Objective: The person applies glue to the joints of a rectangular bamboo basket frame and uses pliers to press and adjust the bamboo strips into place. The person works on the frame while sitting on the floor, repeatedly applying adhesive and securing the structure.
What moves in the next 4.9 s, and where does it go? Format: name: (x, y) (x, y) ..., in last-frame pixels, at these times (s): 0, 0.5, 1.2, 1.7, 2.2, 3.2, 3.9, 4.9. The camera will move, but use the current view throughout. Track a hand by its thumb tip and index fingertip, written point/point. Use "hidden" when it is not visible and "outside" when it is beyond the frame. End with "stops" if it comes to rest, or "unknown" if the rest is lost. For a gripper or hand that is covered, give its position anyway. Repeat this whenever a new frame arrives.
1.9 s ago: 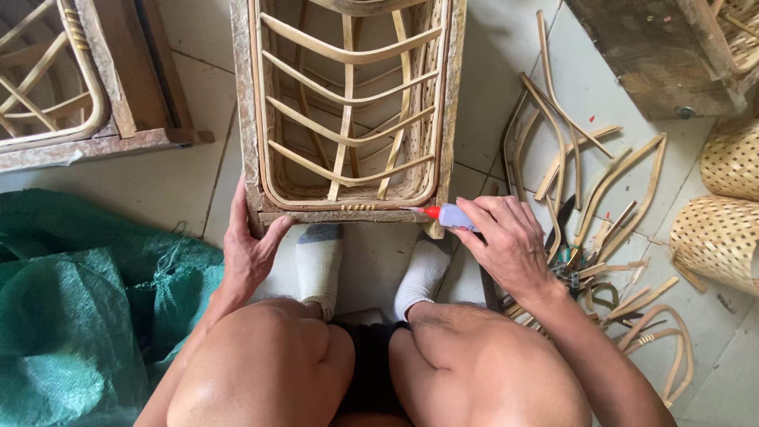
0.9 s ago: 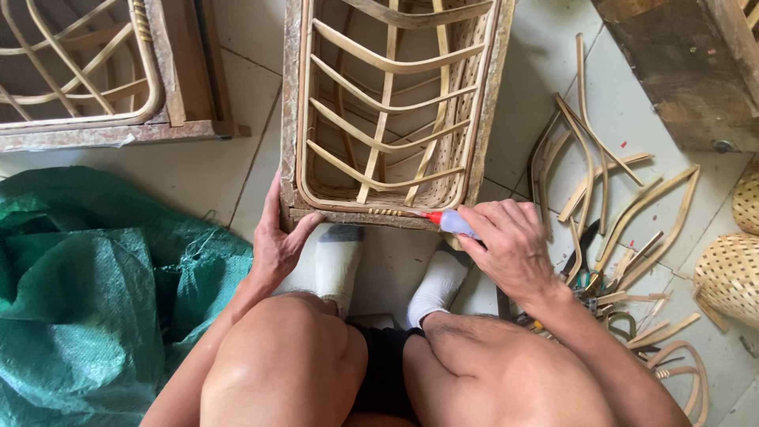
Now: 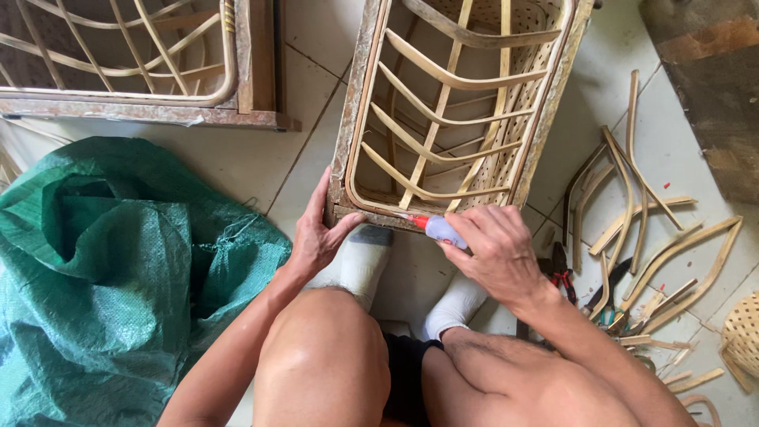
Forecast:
small glue bottle with red nozzle: (439, 228) (420, 229) (408, 154) (348, 136) (346, 120) (365, 39) outside outside
bamboo basket frame in wooden mold: (453, 97) (454, 95) (451, 99) (448, 96) (439, 91) stops
left hand: (361, 216)/(328, 166) (362, 218)/(328, 167) (344, 207)/(325, 171) (317, 198)/(322, 175) (317, 195)/(323, 172) (322, 191)/(326, 169) (321, 186)/(325, 165) (318, 177)/(325, 158)
right hand: (445, 245)/(449, 217) (425, 243)/(427, 218) (426, 157)/(414, 131) (363, 124)/(342, 113) (363, 107)/(348, 96) (374, 20)/(365, 9) outside outside

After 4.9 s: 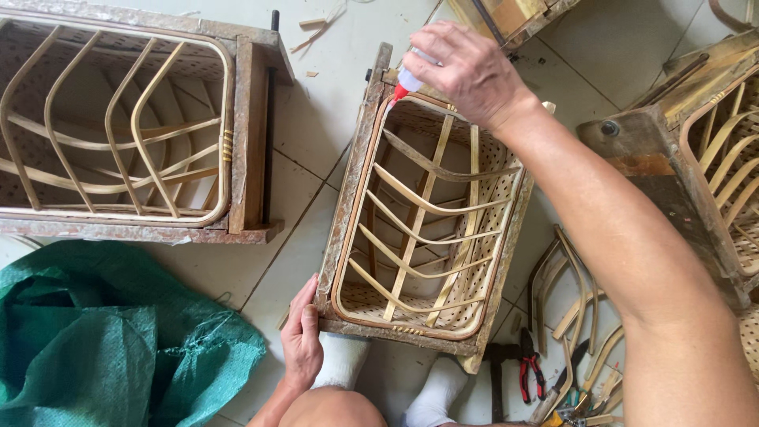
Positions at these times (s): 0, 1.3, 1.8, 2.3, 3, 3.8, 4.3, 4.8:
small glue bottle with red nozzle: (410, 78) (456, 108) (473, 118) (497, 127) (526, 133) (536, 212) (526, 211) (527, 192)
bamboo basket frame in wooden mold: (427, 216) (416, 217) (420, 219) (419, 215) (416, 216) (414, 213) (413, 211) (409, 208)
right hand: (424, 62)/(415, 59) (462, 122)/(469, 106) (474, 134)/(482, 114) (500, 140)/(507, 123) (526, 145)/(535, 128) (540, 215)/(529, 218) (535, 210)/(520, 220) (535, 189)/(522, 202)

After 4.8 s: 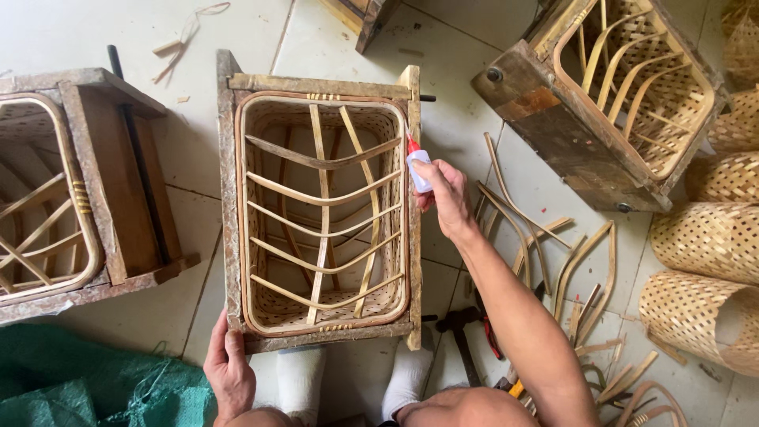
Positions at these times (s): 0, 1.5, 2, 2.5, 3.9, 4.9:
small glue bottle with red nozzle: (419, 167) (421, 261) (427, 323) (429, 335) (443, 347) (405, 355)
bamboo basket frame in wooden mold: (323, 210) (326, 224) (331, 229) (338, 229) (333, 253) (321, 246)
left hand: (234, 329)/(229, 307) (238, 341)/(233, 316) (241, 344)/(236, 317) (254, 340)/(241, 314) (283, 341)/(245, 305) (311, 365)/(307, 370)
right hand: (423, 163)/(420, 178) (425, 260)/(420, 268) (428, 325)/(428, 330) (429, 339)/(429, 344) (445, 357)/(450, 334) (413, 364)/(408, 347)

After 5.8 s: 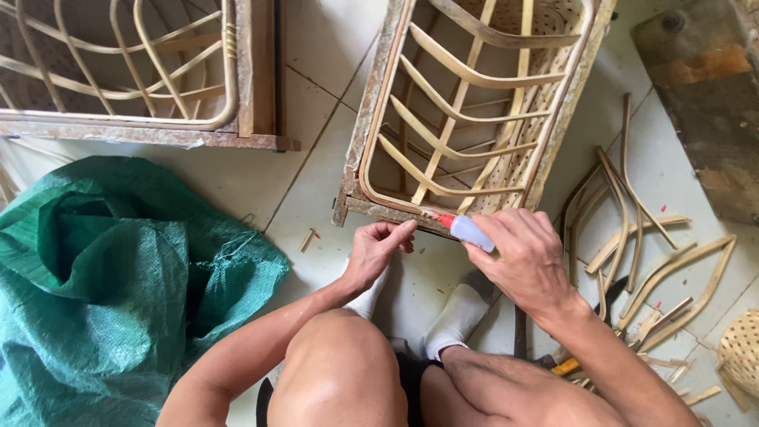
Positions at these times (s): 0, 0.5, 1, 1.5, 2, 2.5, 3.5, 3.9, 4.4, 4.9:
small glue bottle with red nozzle: (467, 230) (438, 220) (443, 216) (423, 234) (353, 221) (288, 191) (333, 220) (333, 217) (332, 220) (332, 223)
red-handled pliers: (579, 292) (579, 292) (579, 292) (579, 292) (545, 282) (550, 266) (445, 224) (446, 220) (436, 222) (442, 221)
bamboo basket frame in wooden mold: (477, 97) (477, 97) (477, 97) (477, 97) (477, 97) (427, 82) (415, 95) (413, 93) (404, 96) (405, 99)
left hand: (409, 226)/(409, 240) (409, 227)/(409, 243) (411, 225)/(420, 238) (431, 216)/(445, 226) (384, 221)/(372, 226) (319, 172)/(308, 183) (369, 209)/(366, 211) (369, 210)/(367, 213) (367, 209)/(367, 212) (363, 211)/(361, 220)
right hand: (469, 243)/(475, 219) (443, 232)/(446, 209) (448, 232)/(452, 207) (461, 272)/(475, 239) (535, 304)/(563, 283) (557, 291)/(550, 268) (493, 232)/(487, 229) (495, 231)/(478, 221) (482, 232)/(477, 227) (491, 244)/(463, 213)

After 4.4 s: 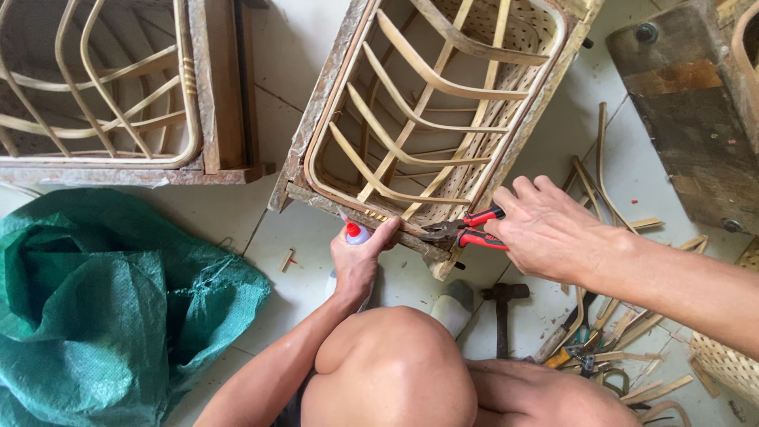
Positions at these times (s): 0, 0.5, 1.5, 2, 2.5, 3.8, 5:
small glue bottle with red nozzle: (356, 232) (356, 235) (368, 257) (428, 249) (518, 239) (517, 233) (377, 163)
red-handled pliers: (464, 230) (471, 230) (530, 249) (509, 244) (491, 260) stops
bamboo basket frame in wooden mold: (436, 109) (439, 112) (459, 118) (459, 118) (459, 118) (459, 118) (454, 114)
left hand: (391, 221)/(388, 223) (387, 223)/(383, 231) (397, 250)/(397, 249) (457, 258)/(468, 233) (446, 269)/(441, 253) (411, 236)/(404, 242) (330, 208)/(343, 204)
right hand: (513, 238)/(506, 234) (522, 250)/(493, 220) (532, 266)/(540, 269) (516, 263)/(522, 248) (508, 259)/(517, 227) (533, 246)/(531, 220) (393, 148)/(373, 140)

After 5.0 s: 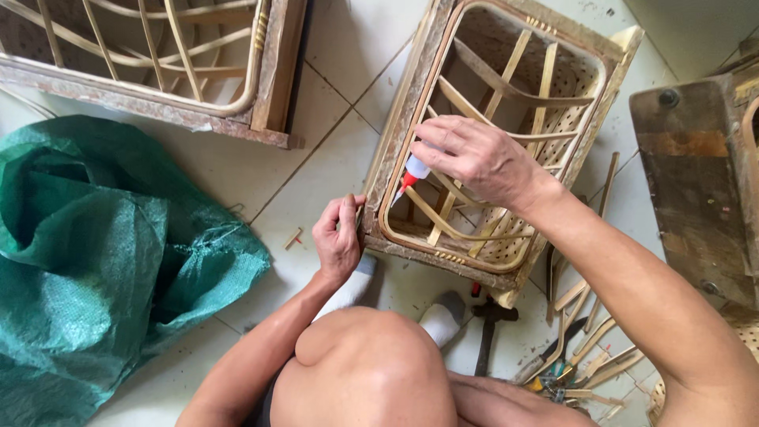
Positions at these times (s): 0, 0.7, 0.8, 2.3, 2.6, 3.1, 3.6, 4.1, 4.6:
small glue bottle with red nozzle: (416, 168) (410, 170) (415, 162) (464, 64) (470, 51) (497, 7) outside outside (555, 29)
bamboo basket frame in wooden mold: (498, 140) (494, 142) (495, 140) (502, 134) (507, 131) (505, 123) (503, 119) (498, 120) (495, 126)
left hand: (348, 201)/(360, 200) (351, 202)/(361, 201) (352, 202)/(362, 201) (356, 197)/(365, 194) (357, 196)/(366, 193) (358, 194)/(367, 192) stops
right hand: (434, 158)/(419, 146) (423, 159)/(412, 146) (424, 149)/(415, 139) (481, 45)/(472, 35) (485, 34)/(477, 25) outside outside outside (558, 46)/(569, 15)

